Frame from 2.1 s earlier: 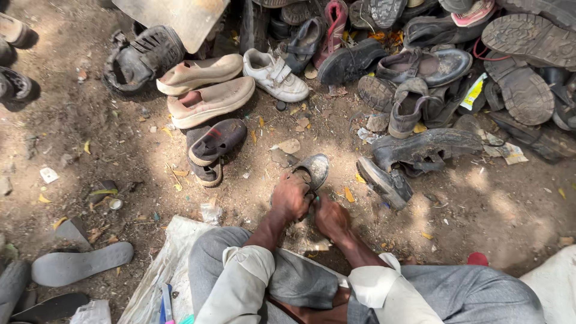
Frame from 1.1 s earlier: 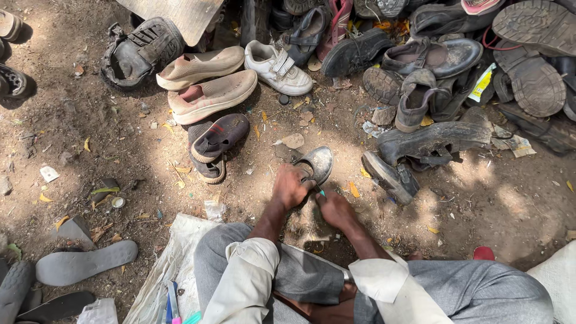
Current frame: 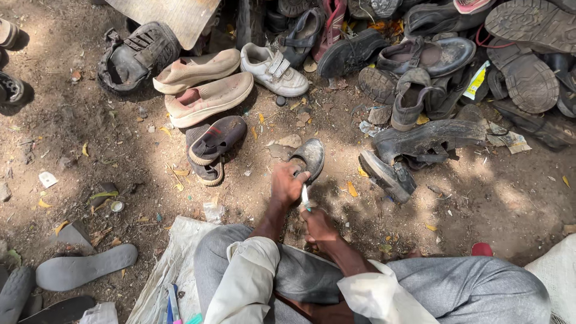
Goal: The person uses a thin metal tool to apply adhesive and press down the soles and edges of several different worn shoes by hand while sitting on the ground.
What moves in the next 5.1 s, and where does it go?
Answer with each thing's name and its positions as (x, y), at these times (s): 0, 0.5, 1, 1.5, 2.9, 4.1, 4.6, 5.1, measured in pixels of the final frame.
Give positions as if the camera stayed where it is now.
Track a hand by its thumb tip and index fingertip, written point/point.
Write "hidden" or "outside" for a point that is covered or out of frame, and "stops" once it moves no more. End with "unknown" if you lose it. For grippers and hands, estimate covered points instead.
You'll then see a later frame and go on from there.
small dusty black strap shoe: (306, 163) (306, 161) (309, 159) (307, 171) (304, 166) (326, 173) (325, 176) (323, 168)
metal blade tool with teal handle: (306, 199) (306, 190) (304, 209) (314, 215) (320, 195) (332, 182) (342, 188) (345, 204)
left hand: (309, 177)/(304, 175) (309, 174)/(306, 170) (310, 170)/(301, 167) (296, 178)/(295, 174) (308, 181)/(298, 177) (311, 183)/(311, 180) (320, 181)/(316, 180) (323, 180)/(314, 177)
right hand: (303, 210)/(301, 221) (303, 198)/(307, 207) (295, 218)/(298, 224) (314, 226)/(319, 224) (337, 208)/(332, 198) (342, 187)/(334, 183) (349, 192)/(351, 191) (346, 215)/(351, 203)

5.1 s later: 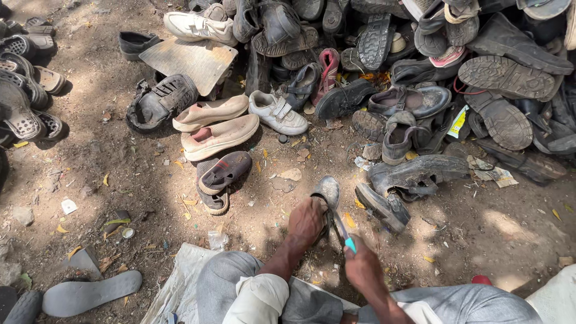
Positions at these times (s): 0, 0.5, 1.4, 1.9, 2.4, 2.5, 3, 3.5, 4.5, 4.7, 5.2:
small dusty black strap shoe: (324, 200) (318, 199) (310, 189) (312, 198) (310, 189) (305, 190) (305, 190) (311, 184) (314, 182) (312, 186) (312, 187)
metal blade tool with teal handle: (345, 235) (340, 218) (340, 211) (338, 208) (343, 215) (349, 216) (328, 228) (326, 227) (315, 242) (312, 248) (309, 252)
brown insole: hidden (329, 216) (338, 199) (72, 291) outside outside hidden hidden hidden hidden hidden
left hand: (323, 211)/(316, 209) (323, 207)/(317, 209) (320, 184)/(316, 195) (67, 263)/(60, 278) (341, 208)/(325, 207) (334, 210)/(321, 211) (320, 220)/(314, 213) (326, 210)/(318, 211) (328, 207)/(317, 201) stops
right hand: (346, 246)/(351, 234) (322, 233)/(343, 231) (324, 222)/(335, 222) (322, 221)/(335, 222) (341, 225)/(344, 226) (349, 227)/(349, 227) (331, 231)/(332, 237) (327, 234)/(324, 239) (310, 246)/(308, 253) (306, 252)/(305, 258) (303, 253)/(301, 258)

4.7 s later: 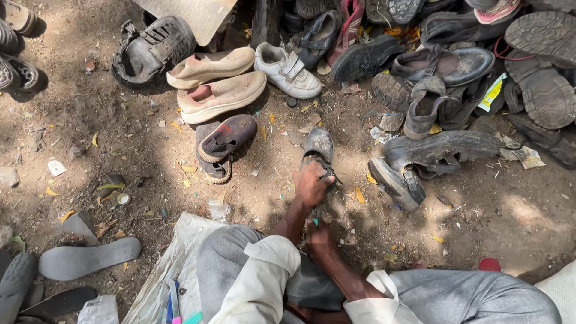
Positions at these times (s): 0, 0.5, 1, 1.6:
small dusty black strap shoe: (318, 154) (318, 155) (287, 182) (289, 178)
metal blade tool with teal handle: (315, 218) (312, 222) (331, 204) (333, 197)
left hand: (334, 178)/(320, 173) (333, 174)/(324, 173) (321, 194)/(316, 191) (326, 179)/(322, 176)
right hand: (309, 222)/(308, 227) (305, 222)/(303, 226) (327, 214)/(325, 220) (334, 209)/(336, 217)

